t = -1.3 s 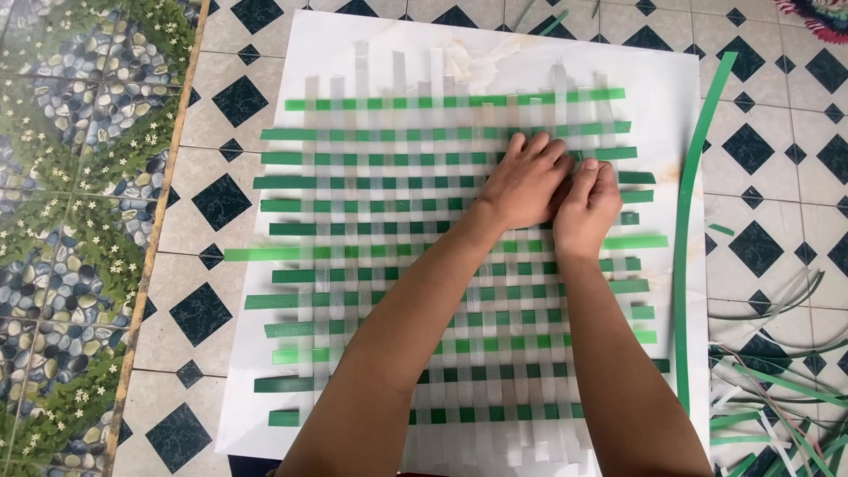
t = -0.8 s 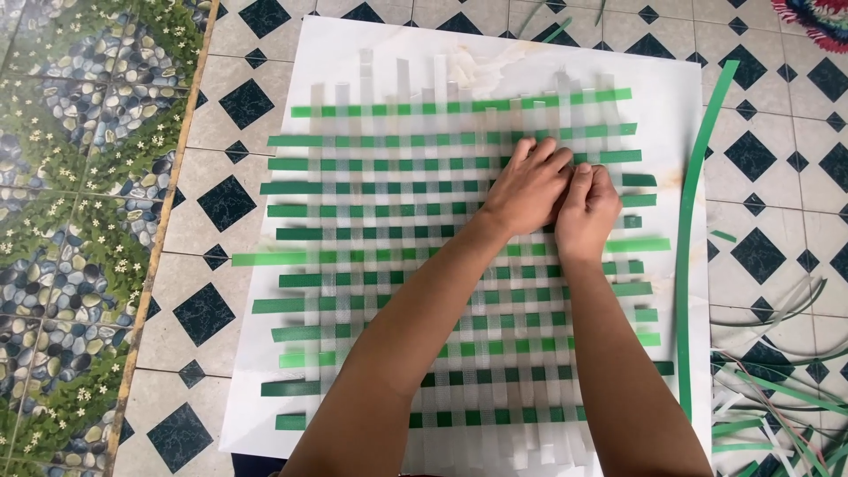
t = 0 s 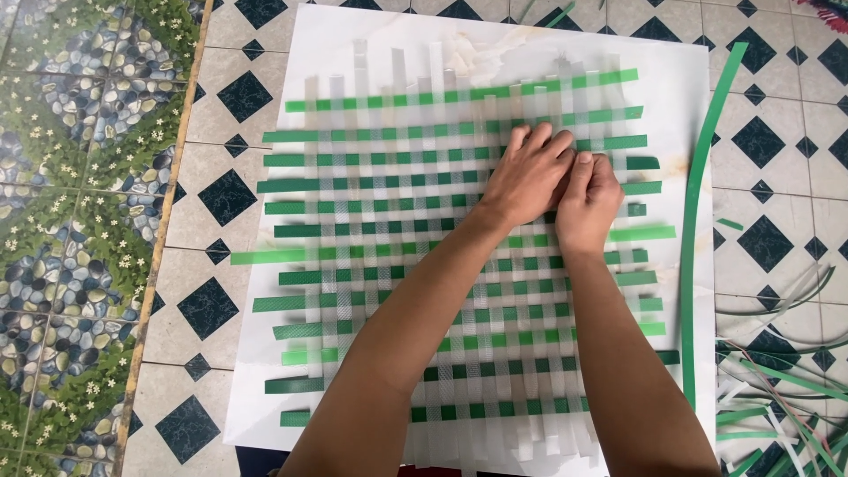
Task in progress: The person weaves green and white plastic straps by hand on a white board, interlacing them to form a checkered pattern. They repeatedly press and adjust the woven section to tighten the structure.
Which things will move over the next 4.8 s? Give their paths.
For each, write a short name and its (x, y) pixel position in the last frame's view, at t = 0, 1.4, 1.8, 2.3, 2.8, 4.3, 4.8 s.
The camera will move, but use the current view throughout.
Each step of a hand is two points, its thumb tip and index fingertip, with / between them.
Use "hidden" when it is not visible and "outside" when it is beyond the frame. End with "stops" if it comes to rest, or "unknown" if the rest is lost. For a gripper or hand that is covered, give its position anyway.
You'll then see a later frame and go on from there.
left hand: (558, 164)/(556, 169) (568, 162)/(559, 162) (573, 182)/(569, 176) (569, 178)/(567, 170) (575, 168)/(569, 167) (574, 171)/(563, 172) (560, 175)/(563, 171)
right hand: (592, 156)/(575, 176) (596, 151)/(575, 173) (621, 153)/(598, 172) (614, 155)/(593, 179) (609, 156)/(588, 183) (592, 155)/(586, 155) (573, 187)/(581, 193)

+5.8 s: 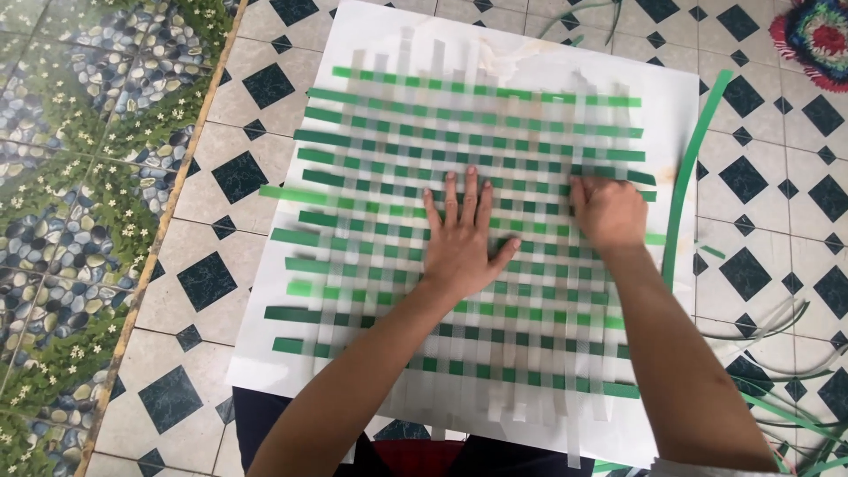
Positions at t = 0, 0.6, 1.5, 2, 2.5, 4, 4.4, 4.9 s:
left hand: (520, 240)/(488, 185) (522, 243)/(492, 185) (475, 253)/(450, 184) stops
right hand: (573, 188)/(585, 203) (579, 191)/(584, 208) (580, 190)/(585, 207) (589, 187)/(590, 204) (586, 189)/(592, 211) (621, 198)/(635, 216) (628, 186)/(627, 220) (643, 186)/(630, 186)

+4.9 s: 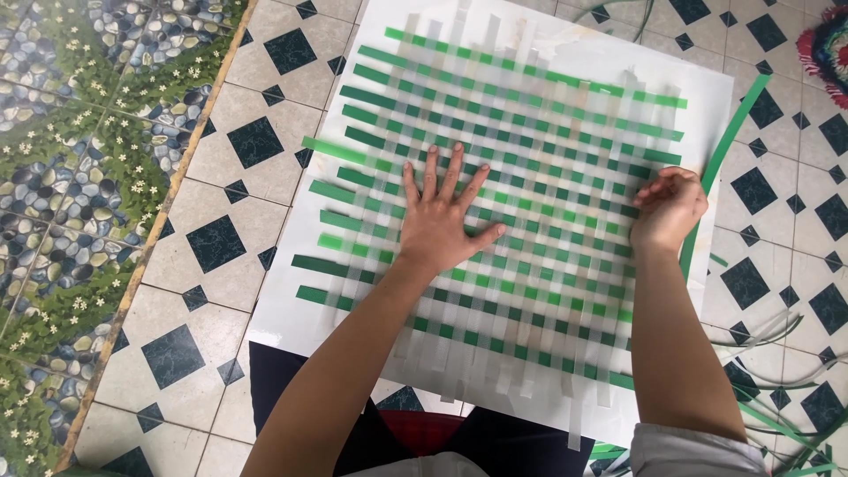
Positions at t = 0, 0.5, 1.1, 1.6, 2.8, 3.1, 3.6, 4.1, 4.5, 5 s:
left hand: (505, 226)/(485, 162) (508, 226)/(489, 163) (509, 225)/(490, 164) (510, 227)/(491, 166) (511, 229)/(491, 167) (510, 227)/(490, 165) (589, 180)/(604, 171) (606, 167)/(620, 158) (604, 170)/(614, 158) (600, 169)/(610, 158)
right hand: (675, 180)/(663, 179) (827, 175)/(842, 170) (616, 174)/(619, 169) (617, 174)/(616, 174) (630, 175)/(634, 174) (628, 179)/(634, 175) (644, 171)/(640, 173) (637, 173)/(640, 170) (626, 179)/(632, 175) (615, 176)/(626, 174)

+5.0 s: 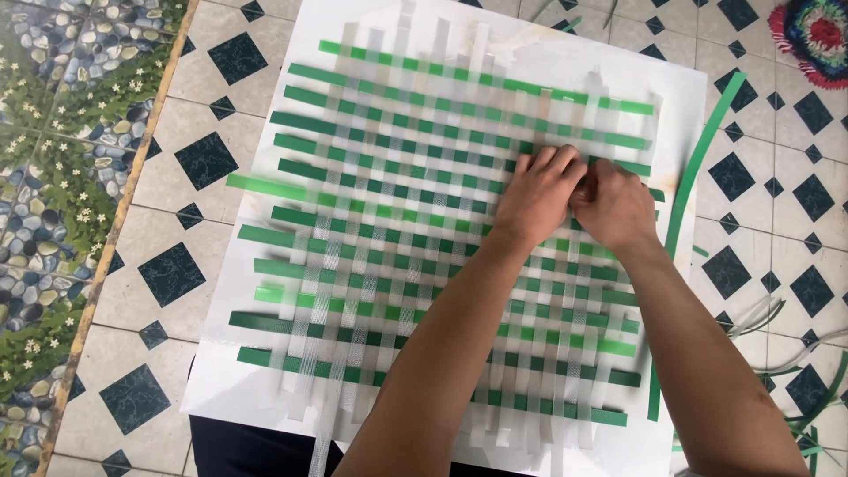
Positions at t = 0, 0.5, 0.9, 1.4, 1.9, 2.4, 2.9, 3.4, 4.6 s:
left hand: (564, 192)/(574, 180) (559, 188)/(574, 179) (566, 187)/(576, 182) (584, 178)/(586, 178) (588, 192)/(586, 186) (582, 190)/(582, 184) (580, 183)/(575, 189) (598, 179)/(597, 179) (566, 178)/(590, 169)
right hand: (582, 196)/(594, 192) (586, 193)/(594, 191) (603, 191)/(600, 191) (615, 193)/(617, 186) (602, 186)/(602, 187) (596, 189)/(601, 190) (594, 193)/(597, 191) (592, 187)/(595, 192) (601, 191)/(604, 190)

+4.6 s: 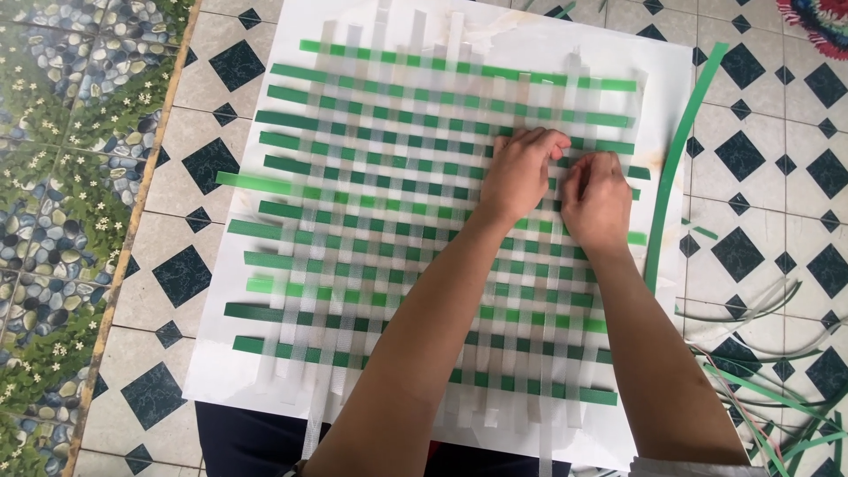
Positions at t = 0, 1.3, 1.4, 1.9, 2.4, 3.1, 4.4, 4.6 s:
left hand: (544, 159)/(566, 148) (544, 156)/(567, 148) (548, 159)/(560, 161) (536, 163)/(550, 165) (545, 178)/(570, 162) (546, 174)/(564, 162) (573, 179)/(571, 160) (570, 174)/(568, 163)
right hand: (578, 170)/(582, 169) (640, 156)/(616, 157) (643, 158)/(617, 159) (691, 154)/(674, 160) (585, 200)/(591, 185) (588, 186)/(597, 181) (644, 212)/(644, 214) (629, 216)/(633, 233)

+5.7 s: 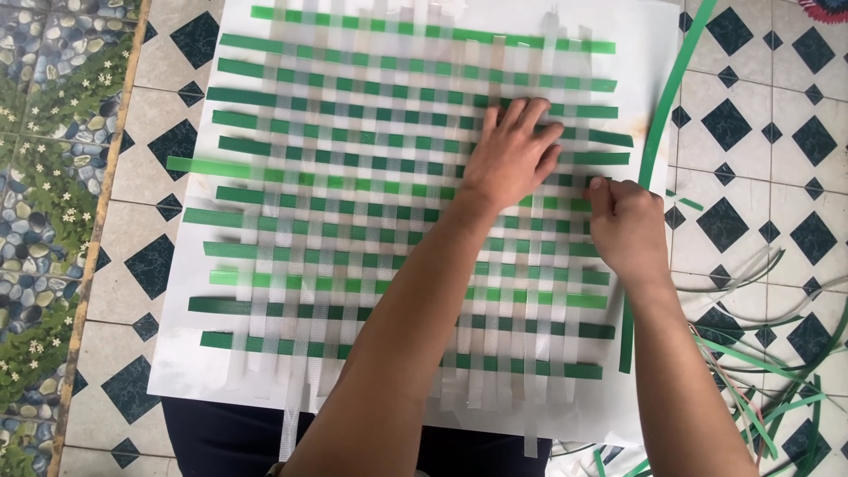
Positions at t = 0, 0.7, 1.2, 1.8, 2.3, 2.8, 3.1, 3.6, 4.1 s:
woven green and white strap mat: (396, 188) (394, 182) (394, 178) (394, 216) (365, 212) (382, 199) (384, 194) (388, 201) (388, 214)
left hand: (555, 148)/(554, 133) (557, 150)/(554, 137) (559, 150)/(556, 140) (372, 313)/(366, 242) (346, 391)/(349, 327) (351, 349)/(373, 319) (344, 341)/(371, 319) (358, 361)/(375, 317) (357, 372)/(375, 322)
right hand: (600, 176)/(595, 208) (599, 238)/(578, 272) (594, 290)/(575, 276) (648, 400)/(643, 371) (503, 398)/(491, 338) (504, 374)/(490, 335) (508, 363)/(493, 332) (509, 380)/(490, 334) (507, 387)/(491, 343)

